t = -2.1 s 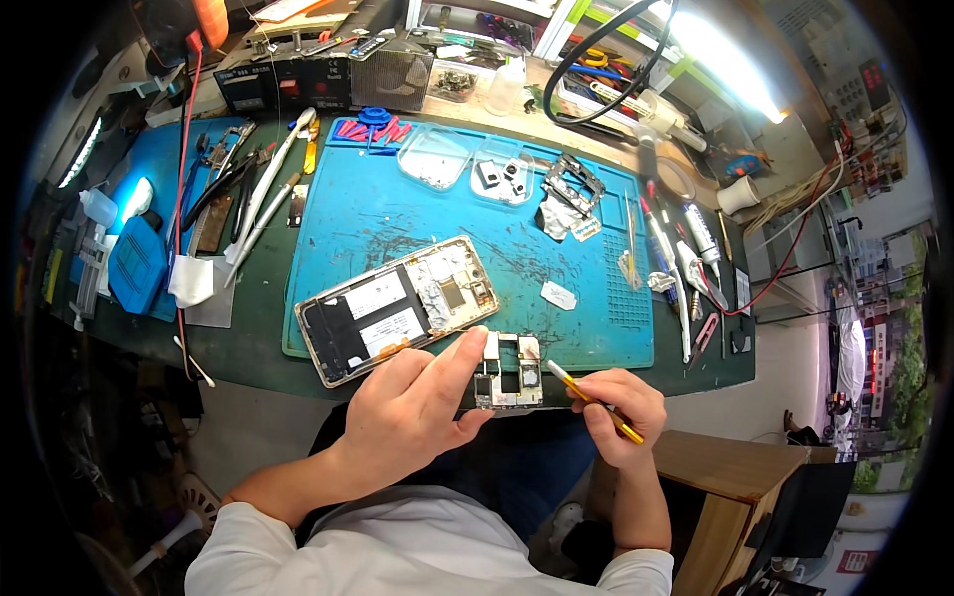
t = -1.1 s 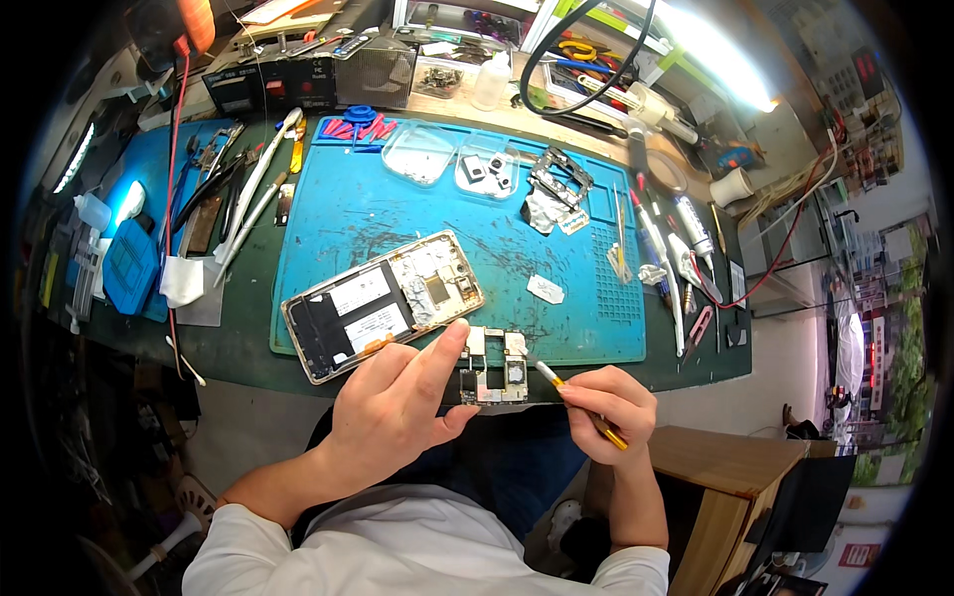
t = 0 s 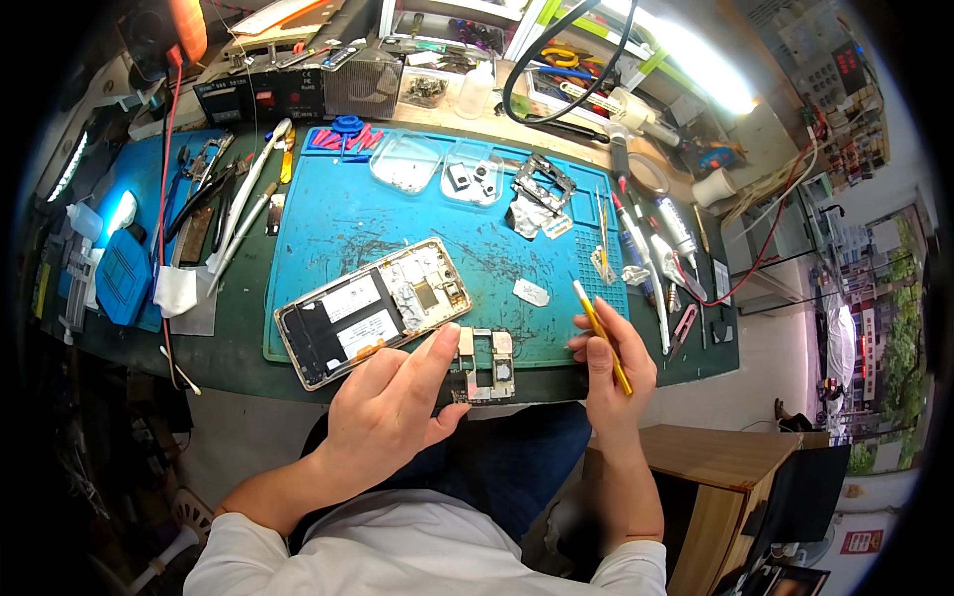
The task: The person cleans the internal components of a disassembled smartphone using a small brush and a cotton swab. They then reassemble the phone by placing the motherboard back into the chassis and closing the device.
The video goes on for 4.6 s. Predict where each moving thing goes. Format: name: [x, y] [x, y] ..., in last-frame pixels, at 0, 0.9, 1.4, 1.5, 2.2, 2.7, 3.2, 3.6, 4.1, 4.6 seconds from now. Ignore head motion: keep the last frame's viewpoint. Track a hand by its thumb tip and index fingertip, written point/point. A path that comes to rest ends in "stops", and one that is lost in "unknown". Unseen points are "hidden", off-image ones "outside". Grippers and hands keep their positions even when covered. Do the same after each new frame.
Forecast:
yellow-handled craft knife: [602, 337] [619, 331] [626, 322] stops
metal tweezers: [602, 235] [602, 235] [595, 277] [593, 290] [576, 367] [568, 370] [573, 404] [570, 410] [578, 409] [582, 410]
phone motherboard: [483, 367] [501, 379] [501, 379] [501, 379] [497, 369] [501, 367] [495, 368] [495, 371] [496, 367] [499, 363]
small silver foil sticker: [531, 292] [531, 292] [531, 292] [531, 292] [531, 292] [536, 290] [543, 318] [535, 330] [542, 330] [546, 332]
left hand: [451, 401]/[450, 324] [471, 572]/[526, 561] outside [401, 591]/[426, 584] [484, 432]/[457, 324] [484, 411]/[470, 310] [464, 406]/[469, 298] [459, 407]/[464, 297] [456, 400]/[470, 291] [490, 399]/[467, 299]
right hand: [589, 335]/[593, 308] [621, 325]/[616, 304] [594, 219]/[596, 199] [627, 226]/[610, 208] [559, 353]/[566, 332] [554, 347]/[560, 329] [555, 380]/[566, 365] [551, 390]/[561, 374] [557, 389]/[567, 373] [563, 390]/[572, 376]

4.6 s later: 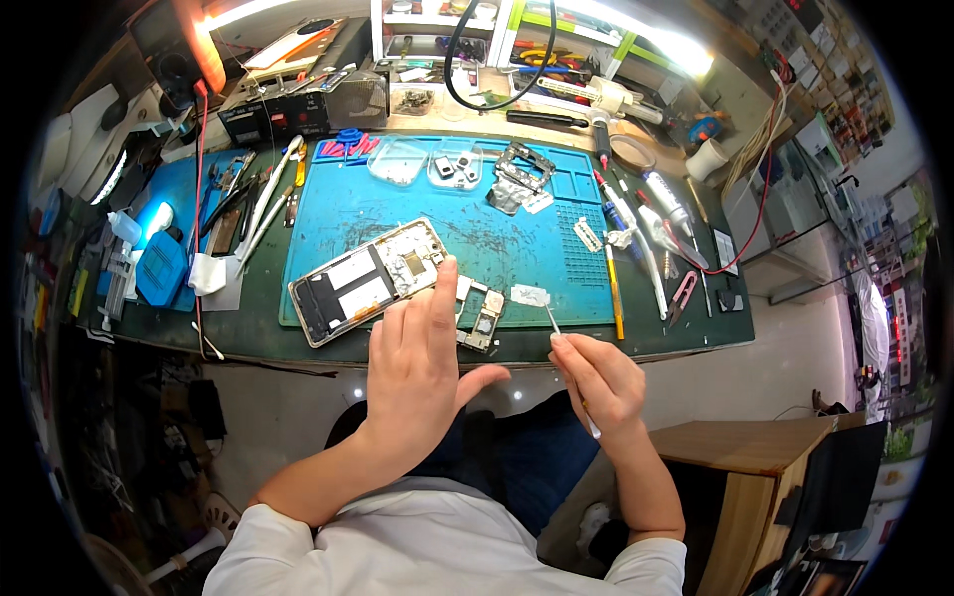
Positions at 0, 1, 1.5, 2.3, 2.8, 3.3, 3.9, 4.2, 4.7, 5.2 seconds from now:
metal tweezers: [571, 371] [554, 388] [547, 388] [593, 339] [573, 351] [557, 422] [557, 418] [569, 405] [561, 392] [564, 392]
phone motherboard: [475, 316] [496, 309] stops
small silver foil sticker: [529, 295] [506, 325] [501, 328] [525, 308] [513, 304] [487, 349] [452, 340] [486, 342] [486, 338] [505, 326]
left hand: [484, 367]/[445, 261] [472, 344]/[474, 243] [470, 354]/[465, 256] [474, 354]/[462, 250] [462, 335]/[448, 280] [469, 365]/[490, 334] [457, 361]/[453, 319] [453, 349]/[476, 320] [453, 356]/[480, 332] [447, 340]/[451, 314]
right hand: [555, 355]/[558, 336] [544, 372]/[538, 361] [539, 375]/[532, 367] [595, 336]/[580, 325] [574, 364]/[577, 341] [526, 411]/[530, 401] [527, 417]/[535, 403] [537, 404]/[548, 380] [531, 392]/[534, 371] [546, 386]/[543, 375]

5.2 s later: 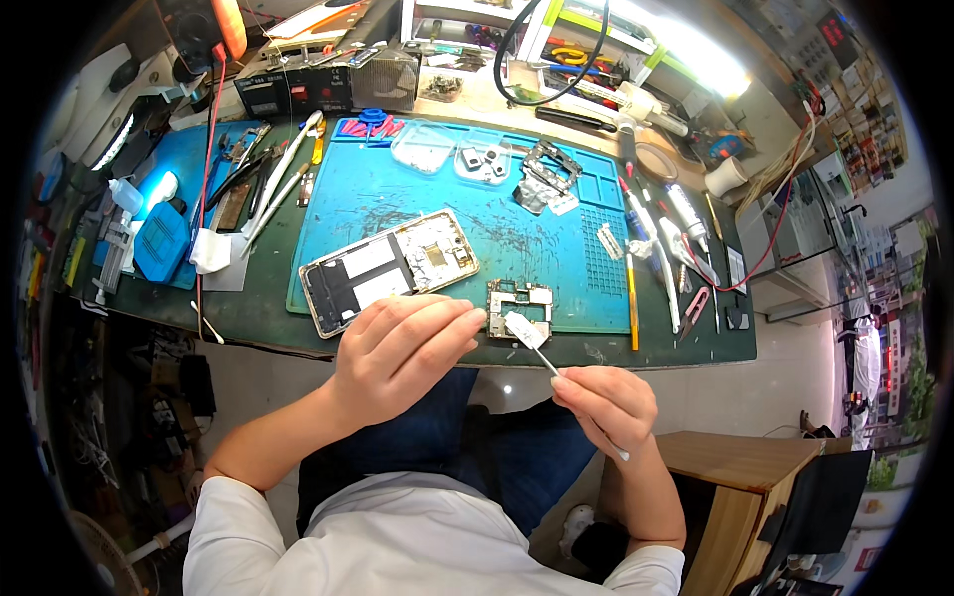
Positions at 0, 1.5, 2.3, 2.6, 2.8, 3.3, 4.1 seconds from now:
metal tweezers: [580, 401] [582, 373] stops
small silver foil sticker: [525, 329] [508, 329] [509, 328] stops
left hand: [464, 339]/[475, 314] [464, 342]/[481, 295] [482, 354]/[499, 283] [483, 344]/[506, 275] [482, 343]/[507, 272] [480, 340]/[508, 263] [483, 342]/[506, 258]
right hand: [559, 392]/[559, 381] [569, 376]/[558, 371] [563, 373]/[557, 366] [562, 373]/[555, 363] stops

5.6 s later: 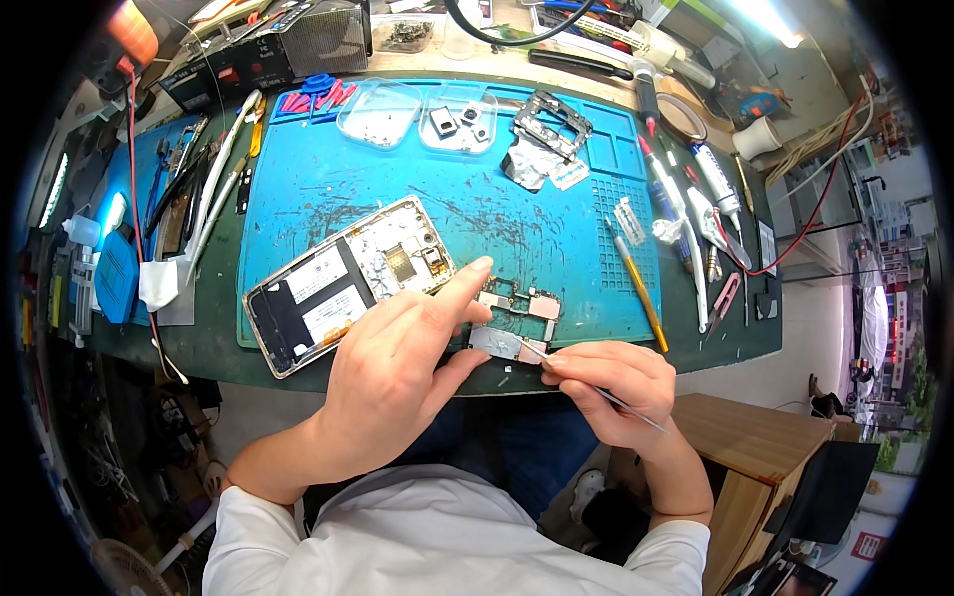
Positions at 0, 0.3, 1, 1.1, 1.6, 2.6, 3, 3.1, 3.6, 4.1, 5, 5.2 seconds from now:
metal tweezers: [595, 387] [586, 384] [592, 382] [591, 381] [694, 369] [563, 355] [558, 361] [558, 360] [557, 357] [553, 366] [568, 371] [569, 386]
left hand: [469, 354]/[489, 262] [469, 355]/[487, 260] [470, 356]/[487, 261] [470, 356]/[487, 261] [472, 358]/[490, 268] [480, 370]/[464, 248] [478, 372]/[470, 248] [479, 371]/[470, 246] [479, 372]/[468, 244] [481, 373]/[468, 244] [472, 372]/[472, 249] [472, 372]/[474, 249]
right hand: [557, 382]/[556, 364] [551, 380]/[548, 361] [557, 373]/[554, 359] [558, 371]/[554, 358] [645, 379]/[647, 333] [574, 367]/[532, 337] [565, 376]/[525, 344] [566, 373]/[527, 343] [569, 370]/[529, 338] [560, 373]/[518, 346] [570, 382]/[530, 357] [572, 388]/[533, 364]

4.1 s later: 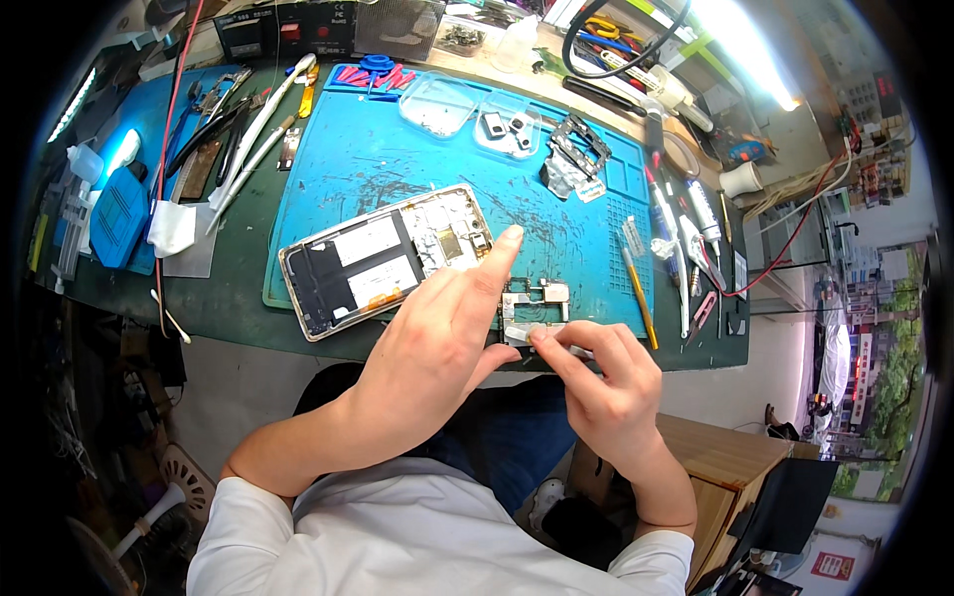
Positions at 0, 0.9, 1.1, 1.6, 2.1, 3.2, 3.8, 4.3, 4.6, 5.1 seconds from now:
metal tweezers: [571, 350] [583, 355] [582, 369] [588, 347] [597, 368] [603, 347] [651, 273] [662, 273] stops
phone motherboard: [535, 311] [534, 313] [535, 313] [535, 313] [534, 312] [535, 313] [538, 320] [545, 348] [519, 331] [593, 342]
right hand: [569, 361]/[541, 330] [577, 370]/[551, 341] [577, 375]/[552, 349] [588, 358]/[564, 326] [592, 378]/[571, 350] [598, 361]/[579, 328] [647, 288]/[648, 265] [577, 354]/[570, 325] [561, 367]/[553, 342] [616, 374]/[616, 362]

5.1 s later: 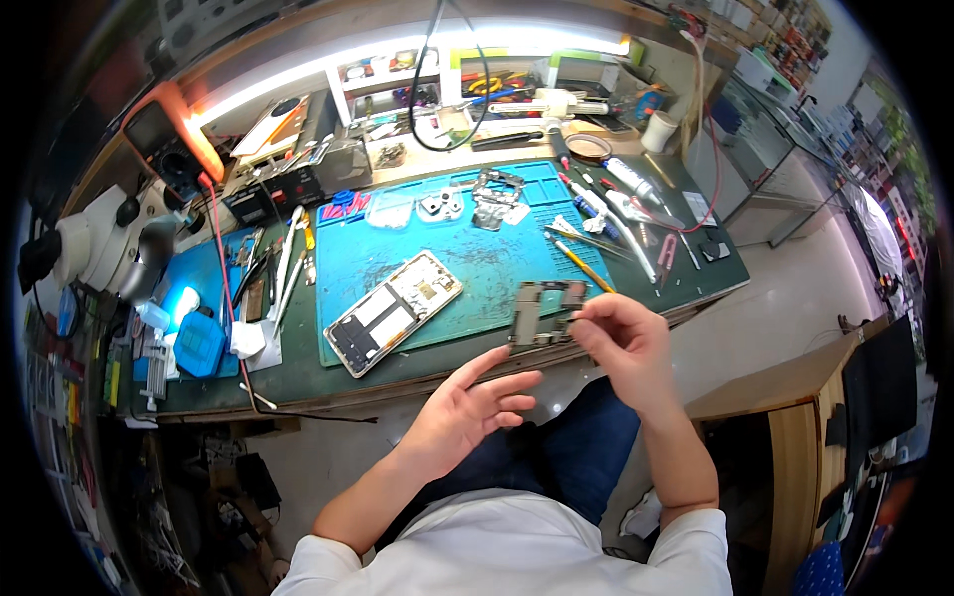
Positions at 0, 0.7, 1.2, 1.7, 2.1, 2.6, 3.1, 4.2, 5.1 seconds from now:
phone motherboard: [547, 313] [694, 359] [707, 348] [692, 329] [524, 254] [393, 176] [414, 179] [415, 190] [406, 202]
open smartphone chassis: [392, 311] [392, 311] [392, 311] [392, 311] [394, 312] [390, 302] [395, 231] stops
left hand: [492, 393]/[510, 351] [586, 226]/[582, 206] [598, 228]/[600, 223] [594, 215]/[598, 212] [378, 318]/[359, 267] [390, 306]/[389, 293] [400, 253]/[402, 218] stops
right hand: [577, 328]/[575, 320] [701, 375]/[704, 370] [715, 368]/[715, 362] [708, 348]/[709, 346] [566, 250]/[569, 247] [430, 156]/[428, 153] [450, 162]/[448, 153] [446, 175]/[444, 167] [435, 190]/[432, 179]

